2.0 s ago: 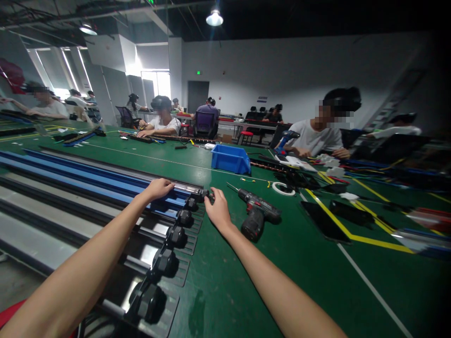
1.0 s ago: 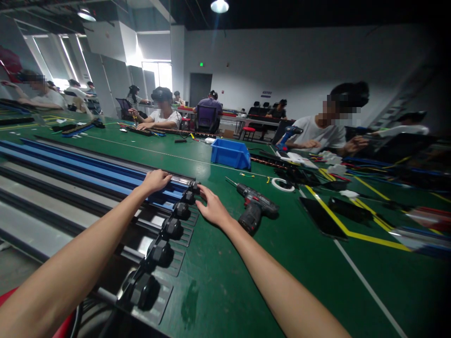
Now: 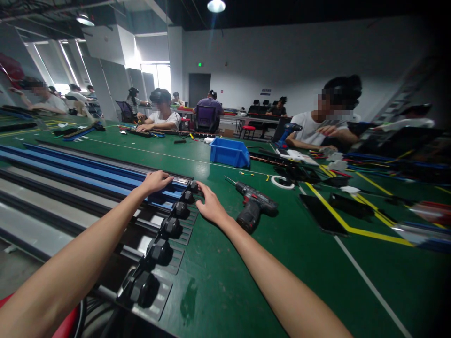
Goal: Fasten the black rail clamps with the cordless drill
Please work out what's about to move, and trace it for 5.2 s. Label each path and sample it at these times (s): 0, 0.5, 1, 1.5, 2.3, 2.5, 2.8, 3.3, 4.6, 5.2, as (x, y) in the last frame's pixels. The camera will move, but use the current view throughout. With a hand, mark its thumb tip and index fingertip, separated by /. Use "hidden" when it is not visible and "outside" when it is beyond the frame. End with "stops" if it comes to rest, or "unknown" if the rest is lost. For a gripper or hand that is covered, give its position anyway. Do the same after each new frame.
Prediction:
black rail clamp: (144, 289) hidden hidden hidden hidden hidden hidden (178, 209) (208, 203) (208, 201)
right hand: (200, 200)/(196, 181) (114, 301)/(122, 285) (105, 327)/(114, 290) (108, 318)/(115, 291) (105, 312)/(110, 286) (104, 311)/(113, 288) (107, 312)/(108, 288) (167, 217)/(167, 211) (211, 207)/(210, 198) (210, 204)/(207, 199)

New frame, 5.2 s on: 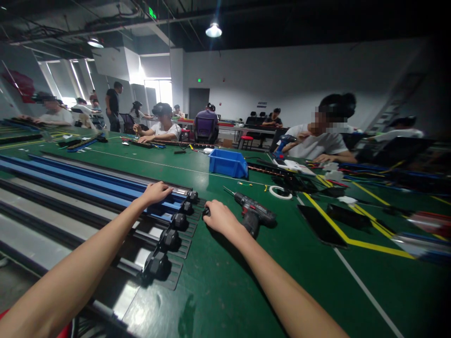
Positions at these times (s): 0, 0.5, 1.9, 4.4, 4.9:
black rail clamp: (206, 212) (225, 190) (285, 179) (289, 240) (289, 240)
right hand: (208, 216)/(206, 210) (222, 188)/(227, 184) (276, 176)/(286, 176) unknown

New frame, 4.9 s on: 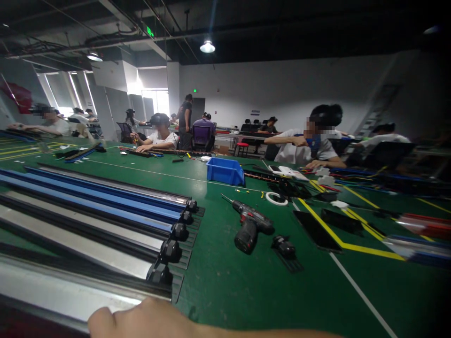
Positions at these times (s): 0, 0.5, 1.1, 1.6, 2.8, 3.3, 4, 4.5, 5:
long silver rail with black edges: hidden (90, 175) (130, 172) (129, 177) (124, 180) (129, 179) (126, 180) stops

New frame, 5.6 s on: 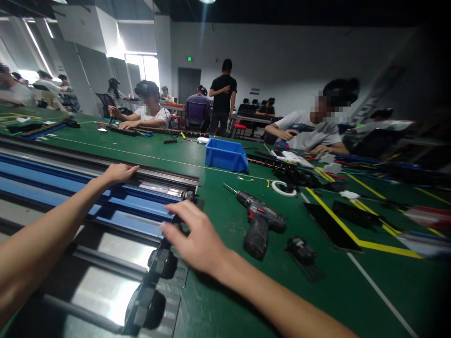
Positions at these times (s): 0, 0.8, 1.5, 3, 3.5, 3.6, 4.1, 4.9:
black rail clamp: (190, 198) (186, 201) (187, 201) (183, 213) stops
long silver rail with black edges: (99, 167) (95, 167) (92, 168) (63, 174) (117, 189) stops
black rail clamp: (183, 215) (180, 217) (181, 216) (175, 229) stops
black rail clamp: (174, 235) (172, 237) (173, 237) (164, 256) (163, 261) stops
black rail clamp: (163, 263) (165, 260) (167, 259) (150, 292) (145, 304) stops
long silver rail with black edges: (85, 174) (67, 177) (75, 176) (39, 188) (110, 201) stops
long blue rail: (70, 183) (62, 188) (65, 188) (23, 202) (101, 212) stops
long blue rail: (53, 199) (42, 206) (42, 207) outside (106, 247) stops
long silver rail with black edges: (81, 238) (58, 247) (67, 240) (28, 274) (93, 287) stops
long silver rail with black edges: (63, 285) (39, 291) (44, 282) outside outside stops
right hand: (165, 228)/(164, 208) outside/(95, 291) outside/(89, 299) outside (189, 216)/(187, 201) (187, 220)/(186, 204) (182, 220)/(185, 205) (317, 214)/(314, 205)

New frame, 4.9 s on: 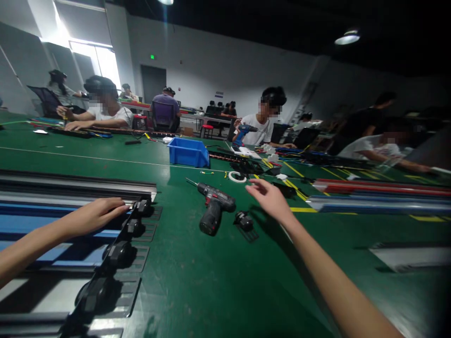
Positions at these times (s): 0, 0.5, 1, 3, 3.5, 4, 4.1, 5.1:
smartphone: (265, 199) (268, 199) (268, 200) (264, 197) (264, 189) (130, 240) (132, 250) (152, 267)
right hand: (247, 189)/(248, 185) (274, 207)/(282, 205) (273, 208)/(283, 205) (262, 208)/(275, 200) (267, 204)/(281, 186) (156, 280)/(169, 217) (165, 266)/(173, 216) (176, 284)/(178, 234)

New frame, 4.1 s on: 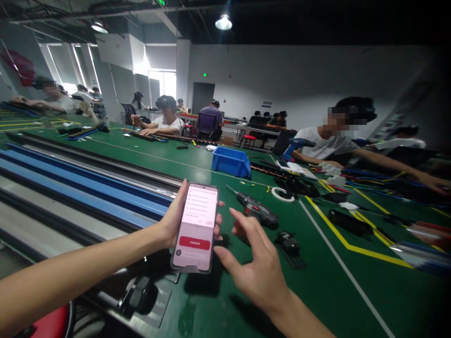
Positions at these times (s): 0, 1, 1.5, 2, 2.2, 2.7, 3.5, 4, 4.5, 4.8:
smartphone: (196, 228) (205, 248) stops
left hand: (188, 181)/(224, 204) (206, 202)/(234, 227) (203, 201)/(231, 224) (203, 200)/(230, 220) (203, 200)/(230, 223) (203, 202)/(230, 226) (203, 202)/(231, 225) (204, 202)/(231, 223) (204, 201)/(231, 223) (205, 202)/(233, 228)
right hand: (218, 249)/(230, 211) (221, 271)/(227, 229) (219, 285)/(214, 246) (220, 285)/(222, 239) (220, 284)/(225, 236) (222, 279)/(226, 235) (223, 276)/(225, 238) (224, 274)/(225, 239) (225, 274)/(225, 239) (227, 271)/(230, 235)

